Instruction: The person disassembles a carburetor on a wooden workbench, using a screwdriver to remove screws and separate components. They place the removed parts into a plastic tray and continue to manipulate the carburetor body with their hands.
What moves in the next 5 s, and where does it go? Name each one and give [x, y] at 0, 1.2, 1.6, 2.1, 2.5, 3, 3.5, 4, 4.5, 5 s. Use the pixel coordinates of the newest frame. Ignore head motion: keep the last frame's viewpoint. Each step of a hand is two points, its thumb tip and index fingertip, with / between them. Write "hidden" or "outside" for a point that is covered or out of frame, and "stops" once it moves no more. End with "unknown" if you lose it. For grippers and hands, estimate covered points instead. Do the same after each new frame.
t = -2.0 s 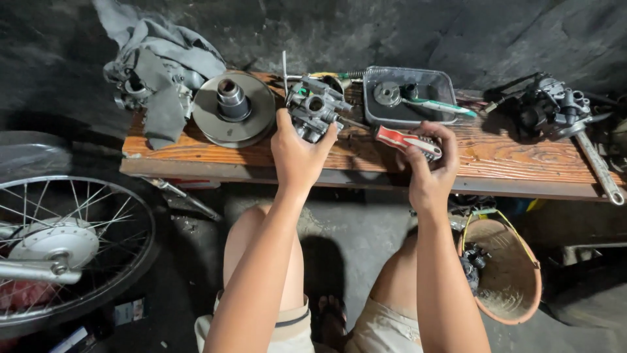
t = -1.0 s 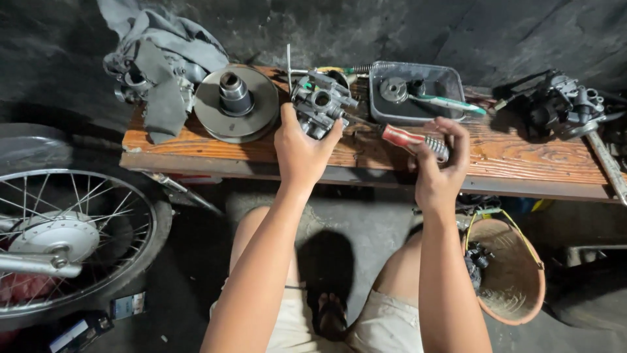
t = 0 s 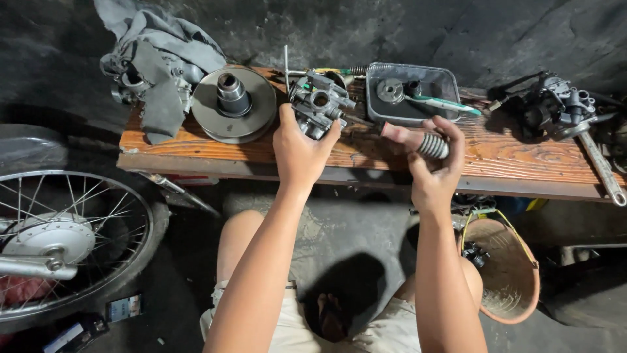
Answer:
stars-and-stripes handled screwdriver: [402, 135] [420, 145] [416, 144] [420, 149] [420, 149] [420, 149] [416, 148] [415, 164] [400, 166] [396, 166]
right hand: [411, 148]/[442, 119] [421, 160]/[439, 143] [427, 148]/[432, 141] [346, 120]/[351, 116] [345, 121]/[347, 117] [365, 127]/[368, 123] [425, 141]/[434, 132] [407, 169]/[422, 157] [394, 170]/[410, 160] [390, 169]/[407, 159]

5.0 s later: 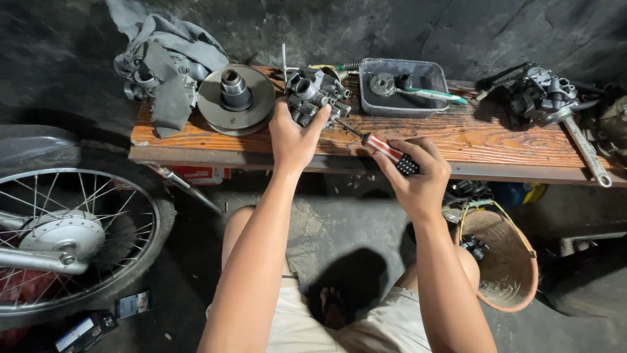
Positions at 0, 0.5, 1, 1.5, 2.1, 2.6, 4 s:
right hand: [375, 153]/[391, 142] [378, 153]/[393, 145] [382, 149]/[395, 142] [377, 155]/[391, 144] [386, 150]/[396, 146] [384, 150]/[395, 147] [399, 148]/[402, 148]

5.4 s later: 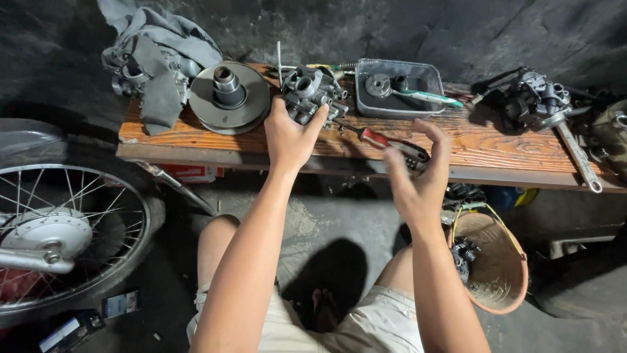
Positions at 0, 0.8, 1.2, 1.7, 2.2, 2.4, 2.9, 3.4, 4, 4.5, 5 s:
right hand: [388, 147]/[417, 121] [408, 146]/[412, 127] [387, 152]/[414, 121] [410, 138]/[410, 122] [403, 140]/[408, 123] [392, 160]/[414, 122] [399, 142]/[422, 120] [409, 141]/[426, 118] [410, 138]/[411, 124] [398, 140]/[415, 121] [406, 138]/[407, 131]

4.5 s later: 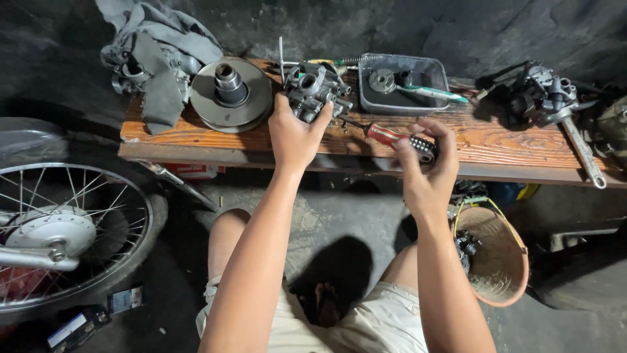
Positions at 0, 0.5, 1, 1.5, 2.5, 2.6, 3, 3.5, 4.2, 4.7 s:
grey metal carburetor body: [315, 91] [314, 91] [314, 91] [316, 89] [319, 94] [322, 95] [318, 94] [315, 92] [328, 103] [343, 114]
stars-and-stripes handled screwdriver: [387, 136] [389, 137] [408, 135] [403, 127] stops
small metal carburetor cover: hidden hidden hidden hidden [346, 114] [349, 116] [377, 87] [386, 89] stops
left hand: [332, 102]/[304, 101] [332, 101]/[303, 101] [332, 100]/[303, 102] [335, 102]/[304, 102] [342, 110]/[305, 104] [339, 104]/[306, 103] [333, 97]/[303, 105] [337, 106]/[304, 97] [338, 127]/[312, 113] [349, 137]/[322, 83]
right hand: [403, 139]/[421, 120] [412, 137]/[413, 129] [436, 128]/[435, 129] [405, 133]/[418, 119] [354, 116]/[355, 111] [361, 119]/[361, 113] [393, 114]/[397, 96] [371, 135]/[369, 128] [338, 139]/[368, 96] [359, 131]/[373, 96]

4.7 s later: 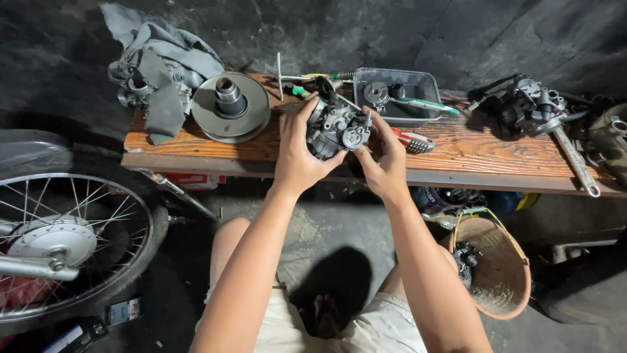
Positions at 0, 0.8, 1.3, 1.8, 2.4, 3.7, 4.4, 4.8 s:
grey metal carburetor body: [338, 126] [342, 131] [325, 126] [323, 123] [323, 129] [319, 129] stops
stars-and-stripes handled screwdriver: [397, 136] [397, 136] [397, 136] [397, 136] [397, 136] [394, 136] [374, 180] [373, 180]
left hand: [344, 148]/[318, 97] [354, 158]/[322, 98] [352, 147]/[300, 121] [313, 125]/[307, 93] [315, 129]/[309, 111] [315, 126]/[309, 103] [311, 128]/[302, 104] [311, 130]/[303, 106]
right hand: [354, 142]/[366, 109] [360, 139]/[366, 113] [330, 163]/[353, 115] [341, 150]/[350, 124] [339, 147]/[350, 120] [402, 152]/[416, 134] [391, 186]/[402, 178] [386, 188]/[403, 179]

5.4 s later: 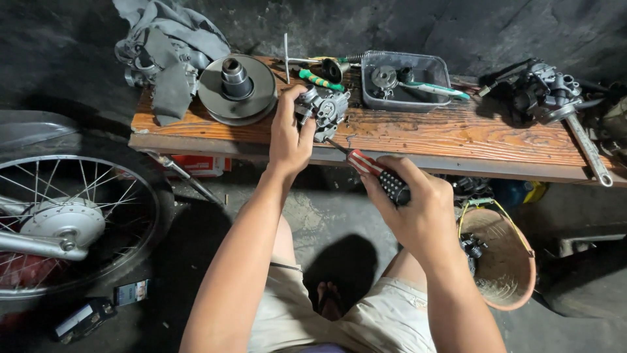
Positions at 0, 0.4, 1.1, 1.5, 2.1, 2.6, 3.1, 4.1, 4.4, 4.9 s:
left hand: [309, 111]/[308, 87] [309, 112]/[309, 87] [311, 112]/[307, 88] [326, 131]/[313, 88] [325, 134]/[311, 87] [323, 136]/[313, 87] [328, 134]/[314, 89] [322, 123]/[316, 87] [325, 124]/[315, 86] [320, 121]/[312, 84]
right hand: [364, 178]/[376, 165] [362, 180]/[366, 163] [368, 174]/[386, 142] [375, 171]/[382, 149] [379, 175]/[389, 148] [369, 175]/[388, 149] [382, 171]/[384, 148] [380, 175]/[394, 148] [395, 162]/[389, 150] [386, 159]/[395, 139]

